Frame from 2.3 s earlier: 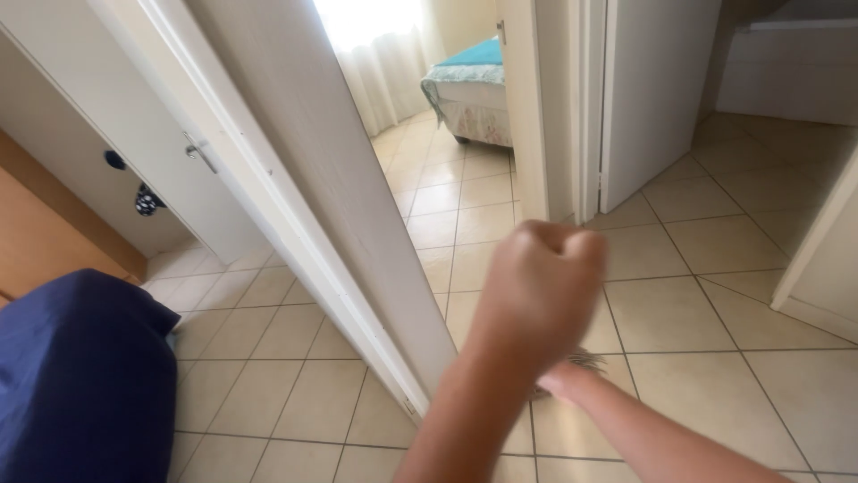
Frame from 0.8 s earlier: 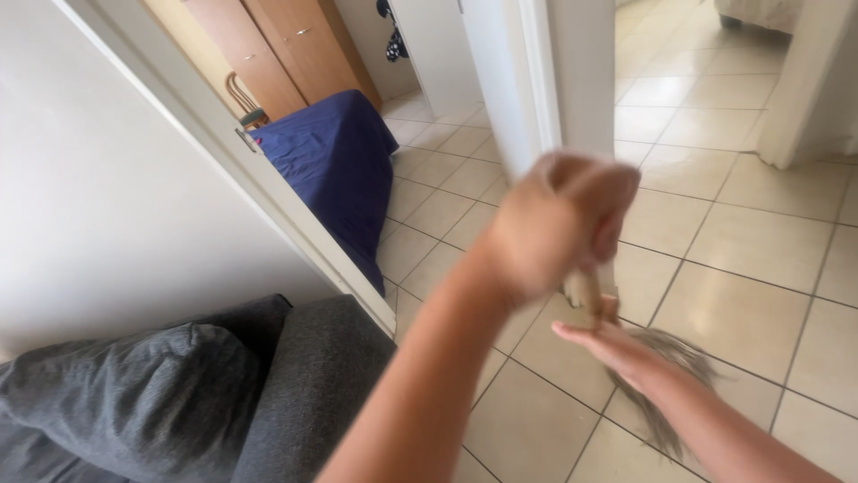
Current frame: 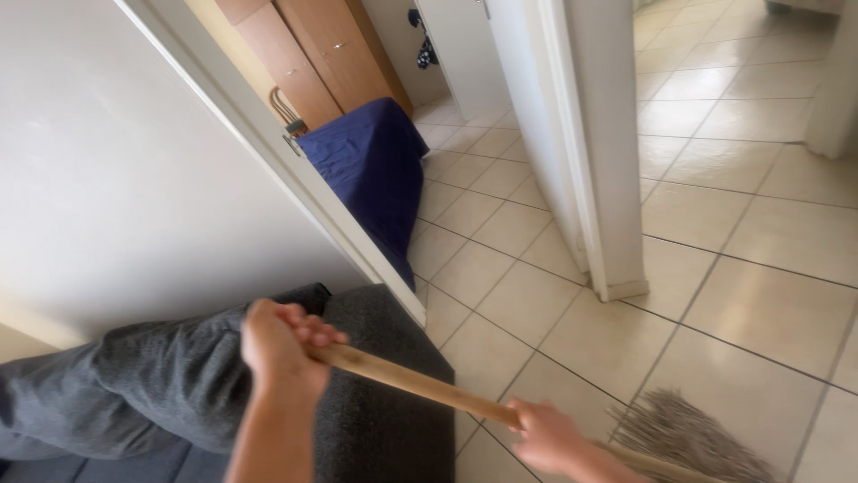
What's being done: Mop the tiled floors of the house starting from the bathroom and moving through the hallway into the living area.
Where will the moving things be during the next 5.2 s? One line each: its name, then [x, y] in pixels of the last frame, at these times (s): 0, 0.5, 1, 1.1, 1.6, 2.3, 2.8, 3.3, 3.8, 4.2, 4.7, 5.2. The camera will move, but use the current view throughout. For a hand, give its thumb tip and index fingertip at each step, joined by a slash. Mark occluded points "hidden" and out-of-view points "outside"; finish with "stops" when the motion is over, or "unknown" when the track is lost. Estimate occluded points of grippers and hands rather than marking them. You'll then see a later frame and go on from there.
string mop with wooden handle: [489, 411] outside outside outside outside outside hidden hidden hidden hidden hidden hidden
left hand: [287, 312]/[283, 320] [688, 424]/[681, 463] unknown
right hand: [522, 443]/[513, 424] outside outside outside outside outside outside outside outside outside outside unknown

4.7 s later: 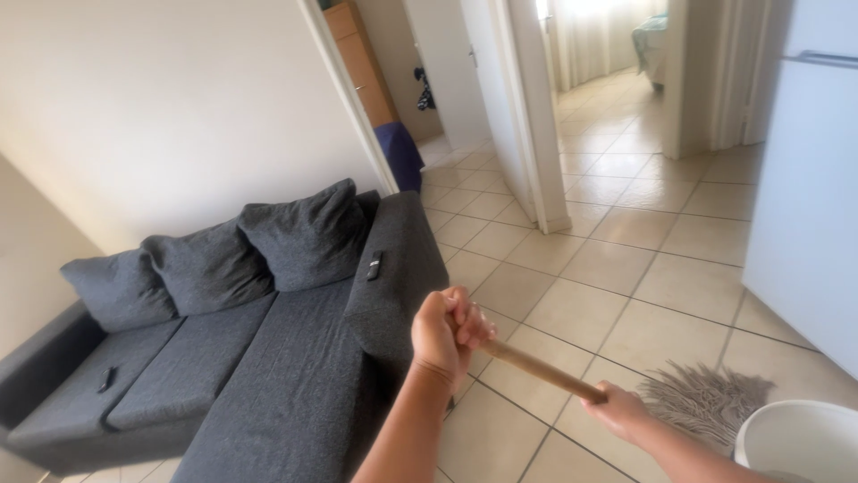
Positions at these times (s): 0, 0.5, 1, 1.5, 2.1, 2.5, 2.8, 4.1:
string mop with wooden handle: [579, 389] [680, 435] outside outside [583, 395] [440, 361] [492, 368] outside
left hand: [455, 300]/[453, 318] [546, 292]/[547, 321] [691, 304]/[687, 336] outside [615, 262]/[594, 291] [312, 239]/[315, 255] [361, 282]/[369, 290] outside
right hand: [580, 399]/[592, 400] [659, 439]/[673, 441] outside [815, 370]/[814, 387] [552, 344]/[554, 338] [435, 393]/[453, 398] [496, 403]/[506, 409] outside

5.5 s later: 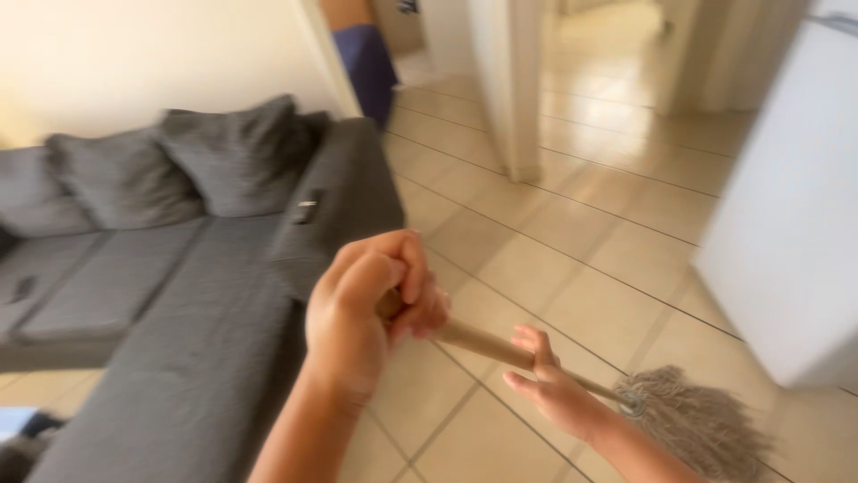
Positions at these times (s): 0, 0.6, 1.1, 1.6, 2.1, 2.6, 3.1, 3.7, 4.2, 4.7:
string mop with wooden handle: [520, 358] outside outside outside outside outside outside outside outside outside
left hand: [390, 267]/[398, 294] outside outside outside unknown
right hand: [504, 370]/[515, 329] outside outside outside outside outside outside outside outside outside

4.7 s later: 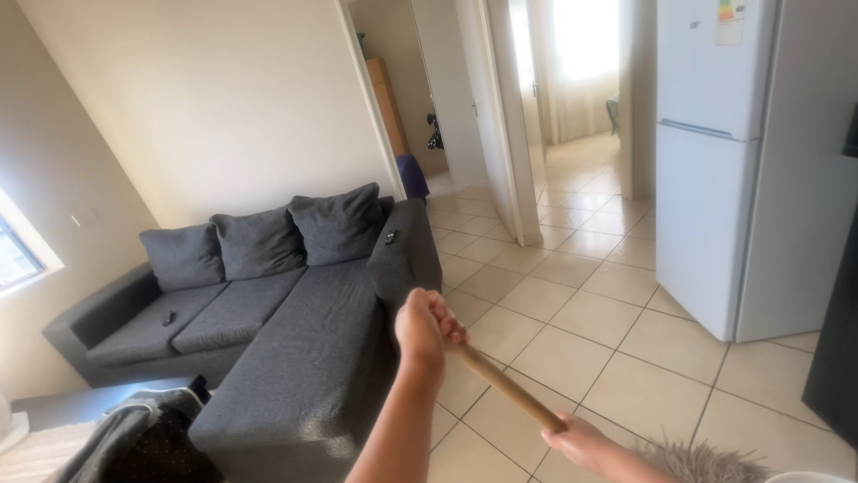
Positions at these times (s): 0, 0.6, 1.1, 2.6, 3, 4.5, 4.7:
string mop with wooden handle: [539, 413] [553, 480] outside outside outside outside outside
left hand: [430, 298]/[434, 312] [425, 358]/[428, 370] outside outside [564, 460]/[587, 479] unknown
right hand: [541, 428]/[546, 430] outside outside unknown

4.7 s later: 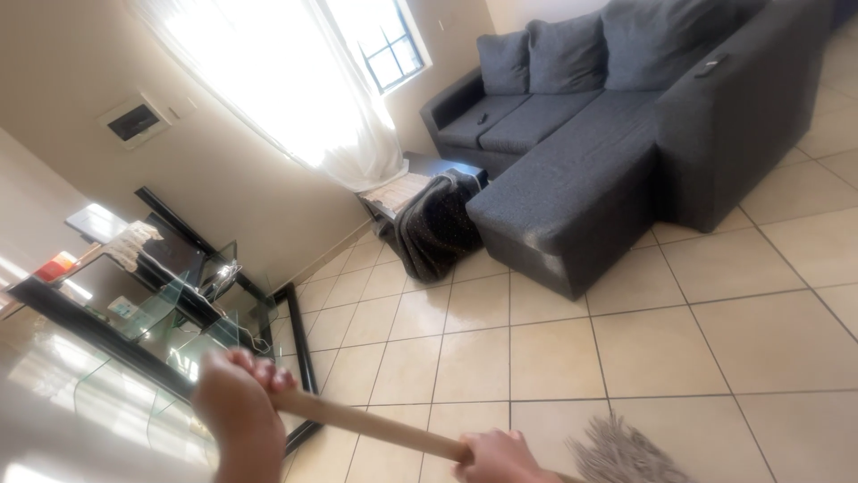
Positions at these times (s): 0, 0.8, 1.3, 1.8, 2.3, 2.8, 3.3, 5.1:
string mop with wooden handle: [442, 447] outside [803, 406] [619, 316] [460, 428] [643, 451] [834, 471] outside
left hand: [230, 356]/[245, 365] [764, 369]/[774, 407] outside [635, 355]/[637, 368] [314, 391]/[326, 405] [522, 480]/outside [673, 378]/[679, 398] [595, 465]/[610, 478]
right hand: [460, 464]/[460, 464] outside [730, 349]/[796, 349] [691, 395]/[741, 329] [476, 455]/[480, 430] [645, 465]/[652, 455] [822, 470]/outside outside

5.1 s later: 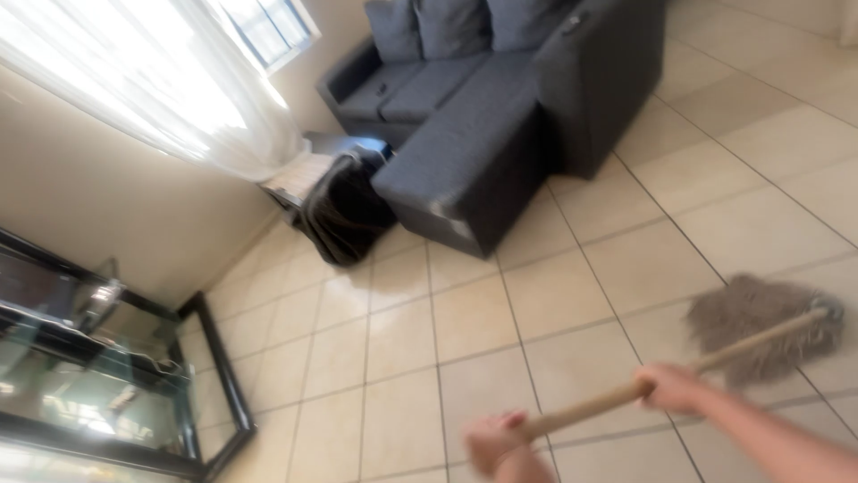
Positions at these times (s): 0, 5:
right hand: [639, 404]/[641, 394] outside

